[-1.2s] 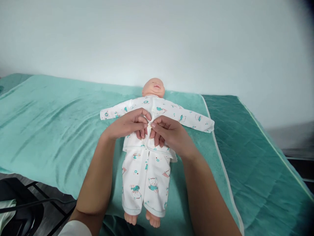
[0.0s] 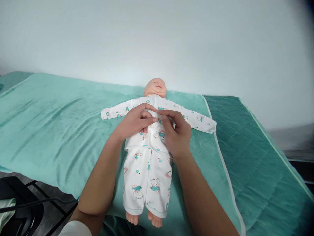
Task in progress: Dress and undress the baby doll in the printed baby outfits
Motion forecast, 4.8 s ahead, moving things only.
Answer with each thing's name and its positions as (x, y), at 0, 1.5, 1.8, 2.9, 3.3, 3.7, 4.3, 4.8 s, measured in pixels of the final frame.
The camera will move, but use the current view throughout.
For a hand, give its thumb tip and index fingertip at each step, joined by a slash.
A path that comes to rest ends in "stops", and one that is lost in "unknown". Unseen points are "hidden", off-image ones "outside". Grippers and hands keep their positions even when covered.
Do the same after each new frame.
white printed baby pants: (148, 179) (148, 179) (148, 179) (145, 180) (144, 196) (144, 188) (146, 181) (144, 185)
left hand: (159, 119)/(157, 113) (155, 116)/(163, 113) (144, 132)/(150, 128) (124, 203)/(126, 204) (121, 219)/(121, 225) (128, 224)/(131, 217) (141, 211)/(145, 211) (132, 215)/(131, 208)
right hand: (165, 116)/(160, 114) (159, 118)/(158, 105) (161, 141)/(166, 121) (161, 216)/(158, 212) outside (164, 224)/(163, 215) (164, 220)/(161, 222) (158, 231)/(159, 218)

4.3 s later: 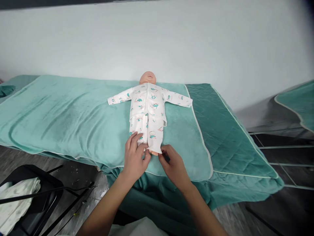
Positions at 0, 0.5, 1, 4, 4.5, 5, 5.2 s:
cream leaf-print baby garment: (17, 201) (17, 201) (17, 201) (107, 143) (153, 127) (204, 127) (206, 127)
left hand: (145, 150)/(148, 148) (140, 154)/(139, 147) (138, 155)/(139, 150) (89, 142)/(101, 135) (134, 139)/(132, 126) (113, 110)/(109, 102) (111, 104)/(109, 98)
right hand: (160, 153)/(159, 154) (157, 157)/(157, 147) (147, 151)/(144, 151) (102, 174)/(115, 131) (154, 132)/(166, 115) (205, 134)/(213, 128) (201, 135)/(216, 123)

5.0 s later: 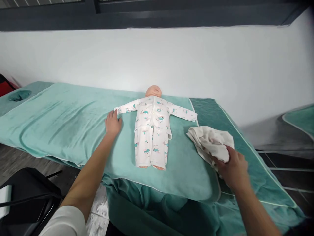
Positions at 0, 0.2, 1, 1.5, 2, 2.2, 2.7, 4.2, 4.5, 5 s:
white printed baby shirt: (153, 112) (153, 112) (153, 112) (158, 102) stops
cream leaf-print baby garment: (211, 143) (213, 142) (225, 155) stops
left hand: (120, 119)/(117, 111) (118, 113)/(117, 106) (121, 115)/(125, 108) (150, 95)/(153, 94) (154, 96)/(158, 95) (154, 96)/(156, 95) (154, 95)/(156, 95) (157, 97)/(160, 99) (157, 97)/(160, 97) (156, 97)/(157, 95)
right hand: (213, 151)/(221, 145) (208, 152)/(224, 141) (162, 102)/(162, 96) (160, 101)/(158, 97) (159, 101)/(157, 97) (159, 101)/(157, 97) (159, 101)/(156, 98) (158, 102)/(156, 94) (157, 102)/(156, 95) (159, 101)/(158, 96)

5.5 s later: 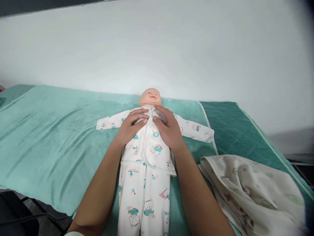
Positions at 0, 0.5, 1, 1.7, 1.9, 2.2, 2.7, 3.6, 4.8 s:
left hand: (148, 121)/(150, 120) (147, 123)/(151, 121) (147, 124)/(151, 121) (149, 124)/(151, 122) (151, 127)/(153, 122) (151, 127)/(153, 123) (149, 125)/(152, 122) (148, 124)/(147, 125) (145, 142)/(145, 142)
right hand: (155, 118)/(153, 108) (154, 120)/(152, 123) (153, 120)/(149, 124) (152, 121)/(148, 124) (155, 120)/(148, 120) (152, 121)/(148, 122) (152, 122)/(152, 125) (154, 122)/(152, 121) (151, 138)/(149, 141)

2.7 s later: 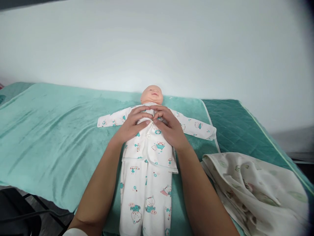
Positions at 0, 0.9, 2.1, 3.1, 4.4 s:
white printed baby shirt: (149, 135) (149, 134) (148, 135) (147, 134) (167, 122)
left hand: (151, 122)/(154, 119) (150, 120)/(149, 122) (147, 139)/(146, 139) (147, 139)/(146, 141) (133, 113)/(135, 109)
right hand: (153, 119)/(154, 122) (156, 119)/(154, 118) (152, 135)/(150, 138) (149, 139)/(149, 141) (168, 119)/(167, 112)

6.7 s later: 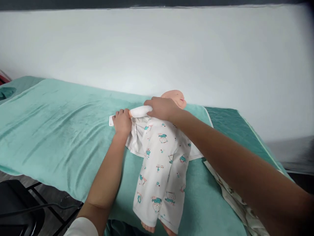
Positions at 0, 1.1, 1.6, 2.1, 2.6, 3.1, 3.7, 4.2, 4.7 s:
baby doll: (165, 140) (162, 139) (156, 138) (154, 132) (150, 135) (145, 134) (153, 133) (156, 138) (156, 138)
white printed baby shirt: (138, 136) (195, 135) (199, 142) (204, 142) (203, 139) stops
white printed baby pants: (162, 168) (162, 168) (162, 168) (162, 168) (162, 168) (162, 168) (162, 168) (158, 162) (156, 167)
left hand: (127, 117)/(130, 113) (143, 117)/(147, 108) (184, 122)/(183, 122) (186, 123)/(185, 122) (173, 120)/(178, 116) (166, 113)/(172, 109) (178, 116)/(179, 112) (148, 115)/(147, 110) (151, 120)/(148, 119)
right hand: (149, 112)/(147, 110) (191, 122)/(186, 115) (190, 121)/(186, 120) (194, 121)/(190, 121) (196, 120)/(191, 121) (196, 120)/(195, 114) (200, 115)/(199, 104) (167, 118)/(168, 111) (163, 122)/(167, 118)

